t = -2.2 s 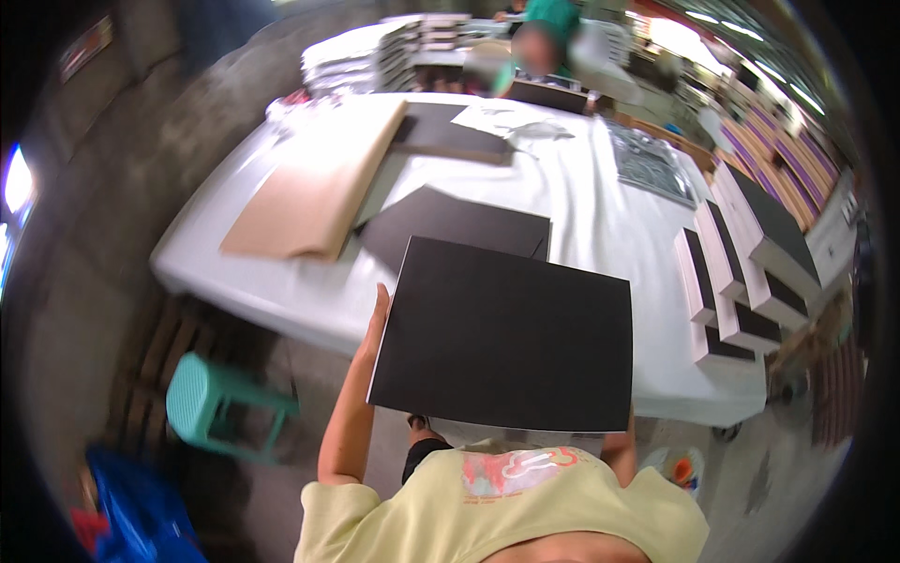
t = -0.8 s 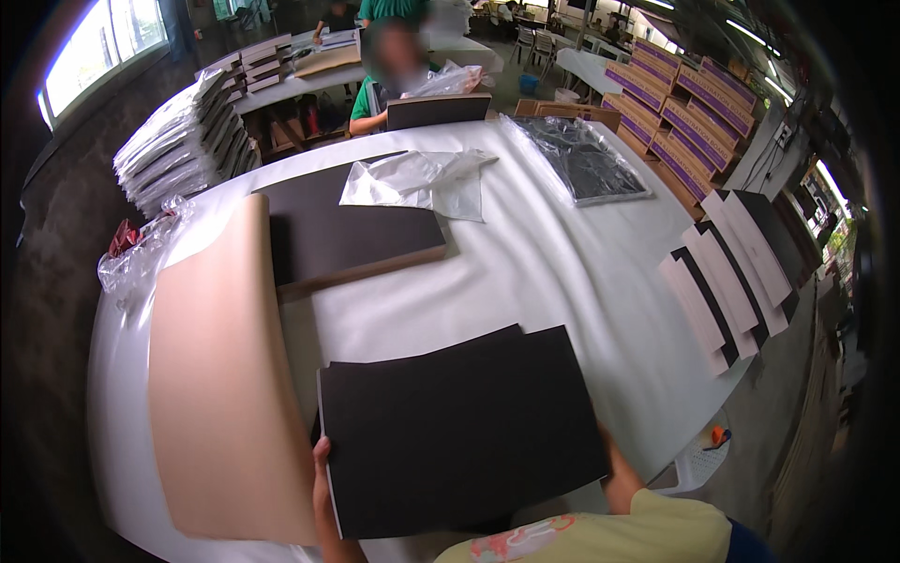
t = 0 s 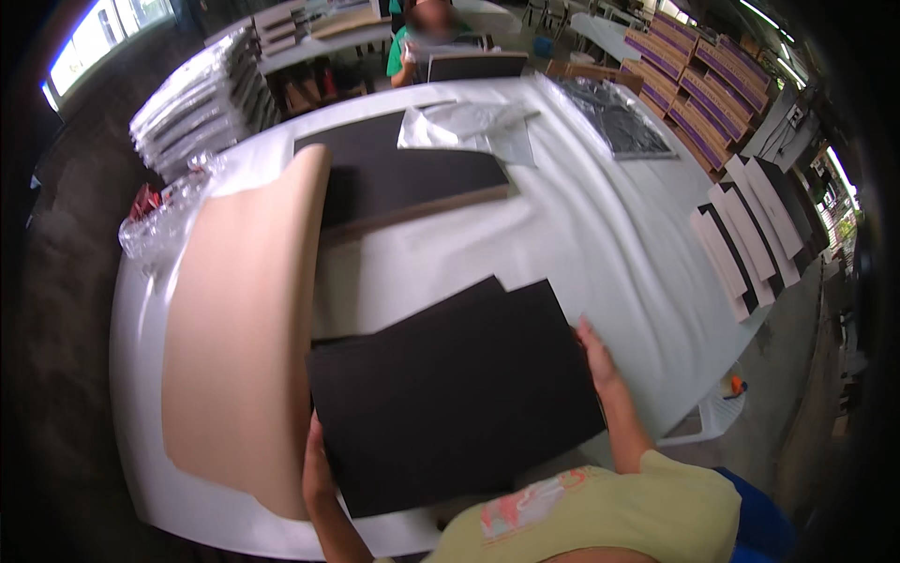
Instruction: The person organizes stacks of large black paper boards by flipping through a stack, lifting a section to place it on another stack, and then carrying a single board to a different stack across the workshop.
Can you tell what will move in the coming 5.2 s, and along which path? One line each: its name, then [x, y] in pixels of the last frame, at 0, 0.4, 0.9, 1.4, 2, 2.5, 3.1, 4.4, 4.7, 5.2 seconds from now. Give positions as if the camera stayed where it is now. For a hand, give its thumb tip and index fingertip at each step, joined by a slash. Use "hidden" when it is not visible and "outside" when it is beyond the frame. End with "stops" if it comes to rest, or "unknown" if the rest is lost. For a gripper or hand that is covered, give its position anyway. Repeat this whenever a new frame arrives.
stack of black paper boards: [453, 404] [461, 402] [500, 401] [447, 389] [486, 432] [515, 435] [525, 411] [504, 415] [503, 422] [489, 471]
left hand: [312, 419]/[325, 400] [341, 449]/[337, 405] [334, 443]/[351, 419] [323, 458]/[290, 421] [583, 477]/[544, 425] [591, 459]/[544, 390] [604, 473]/[530, 412] [602, 466]/[544, 432] [597, 476]/[551, 425] [595, 479]/[567, 424]
right hand: [584, 319]/[553, 323] [575, 309]/[545, 319] [622, 354]/[620, 288] [575, 398]/[588, 325] [590, 446]/[612, 329] [646, 361]/[567, 339] [609, 308]/[560, 290] [641, 354]/[563, 299] [647, 357]/[570, 298] [645, 388]/[561, 313]

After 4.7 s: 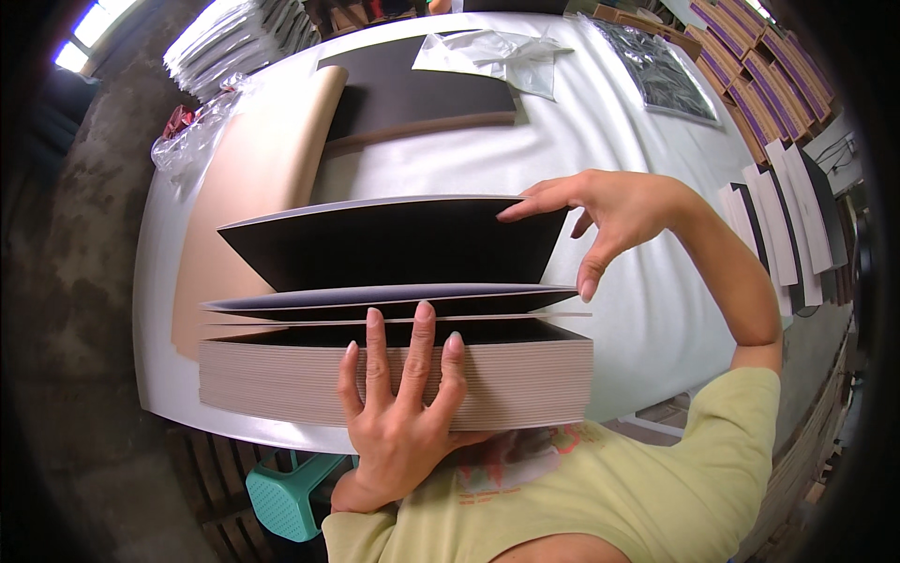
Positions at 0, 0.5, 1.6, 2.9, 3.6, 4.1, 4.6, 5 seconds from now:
stack of black paper boards: [399, 324] [376, 370] [411, 327] [408, 342] [408, 343] [412, 323] stops
left hand: [500, 423]/[449, 343] [497, 425]/[461, 346] [495, 431]/[445, 345] [487, 429]/[441, 348] [491, 425]/[445, 347] [476, 429]/[461, 341] [463, 426]/[458, 346] [454, 430]/[458, 344]
right hand: [584, 304]/[509, 216] [565, 337]/[484, 226] [559, 262]/[516, 251] [573, 281]/[514, 258] [572, 283]/[524, 285] [586, 340]/[523, 230] [581, 289]/[523, 247] [588, 342]/[522, 244]

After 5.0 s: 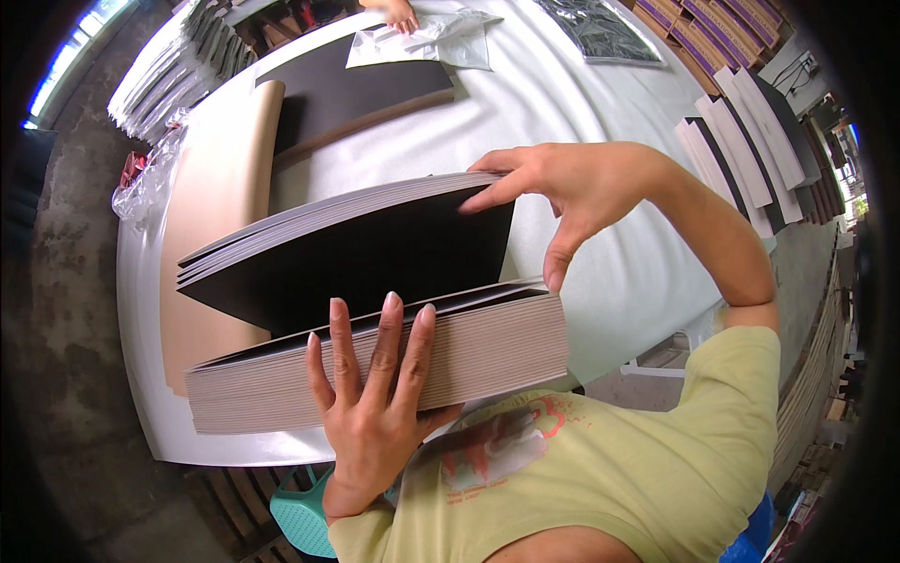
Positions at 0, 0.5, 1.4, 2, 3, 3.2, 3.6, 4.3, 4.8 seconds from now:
left hand: [444, 406]/[423, 315] [443, 400]/[420, 318] [453, 393]/[424, 318] [453, 388]/[424, 322] [453, 394]/[432, 324] [445, 396]/[435, 332] [447, 401]/[439, 328] [451, 388]/[434, 327] [457, 395]/[445, 334]
right hand: [557, 290]/[471, 206] [532, 259]/[476, 210] [545, 284]/[484, 213] [552, 275]/[473, 201] [542, 285]/[480, 215] [528, 236]/[483, 217] [554, 307]/[480, 213] [542, 272]/[479, 220] [552, 301]/[483, 210]

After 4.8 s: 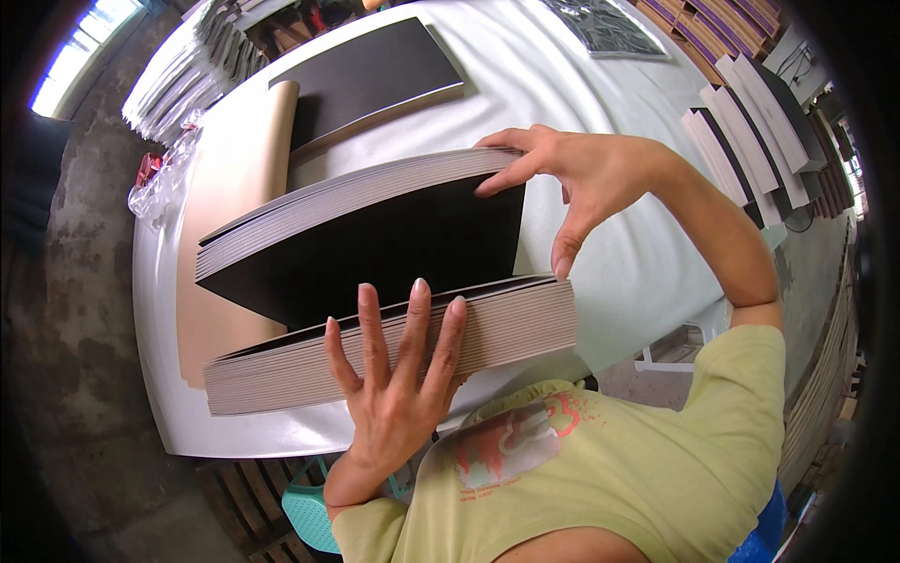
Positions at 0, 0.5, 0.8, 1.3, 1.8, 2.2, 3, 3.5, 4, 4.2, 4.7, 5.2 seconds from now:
left hand: [469, 371]/[456, 305] [462, 364]/[459, 307] [464, 362]/[456, 312] [462, 365]/[455, 309] [462, 361]/[455, 311] [457, 357]/[456, 311] [457, 371]/[460, 316] [460, 359]/[456, 312] [455, 358]/[455, 313] [456, 359]/[456, 311] [440, 351]/[455, 316] [443, 350]/[454, 315]
right hand: [560, 273]/[491, 188] [567, 271]/[482, 186] [546, 224]/[486, 192] [571, 273]/[489, 192] [560, 245]/[488, 184] [541, 217]/[502, 202] [550, 212]/[500, 200] [566, 262]/[497, 200] [564, 285]/[499, 205] [570, 283]/[494, 200] [539, 214]/[499, 209] [564, 273]/[500, 205]

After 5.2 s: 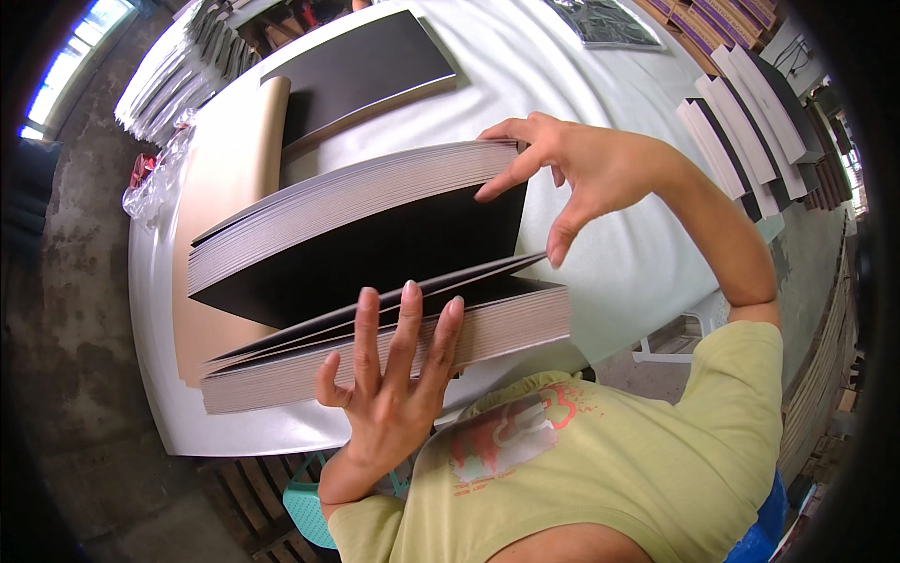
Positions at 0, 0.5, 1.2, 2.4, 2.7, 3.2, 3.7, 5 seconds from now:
right hand: [559, 264]/[493, 196] [552, 267]/[487, 199] [535, 204]/[486, 199] [546, 248]/[493, 204] [570, 290]/[491, 204] [544, 217]/[503, 213] [561, 279]/[493, 208] [536, 220]/[495, 205]

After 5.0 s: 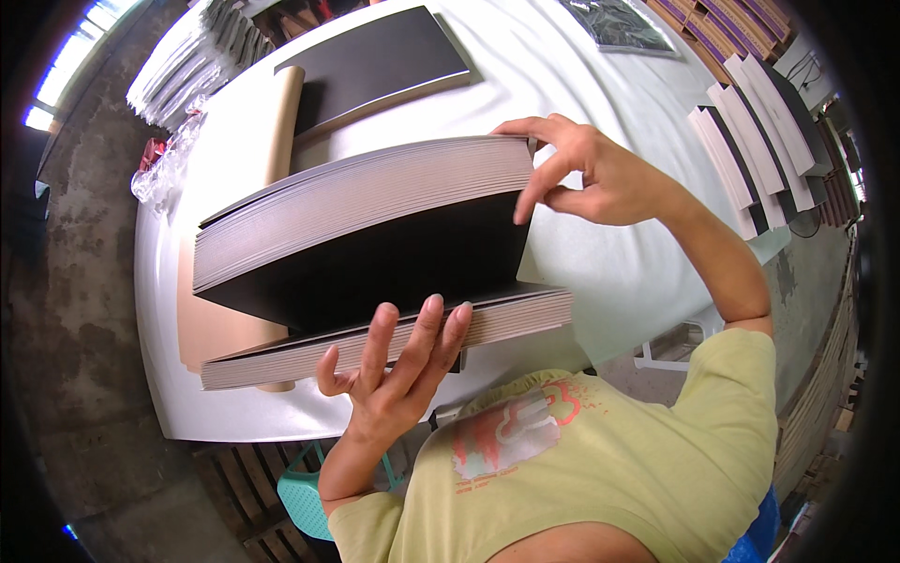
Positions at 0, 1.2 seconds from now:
right hand: [542, 215]/[502, 197] [585, 302]/[493, 203]

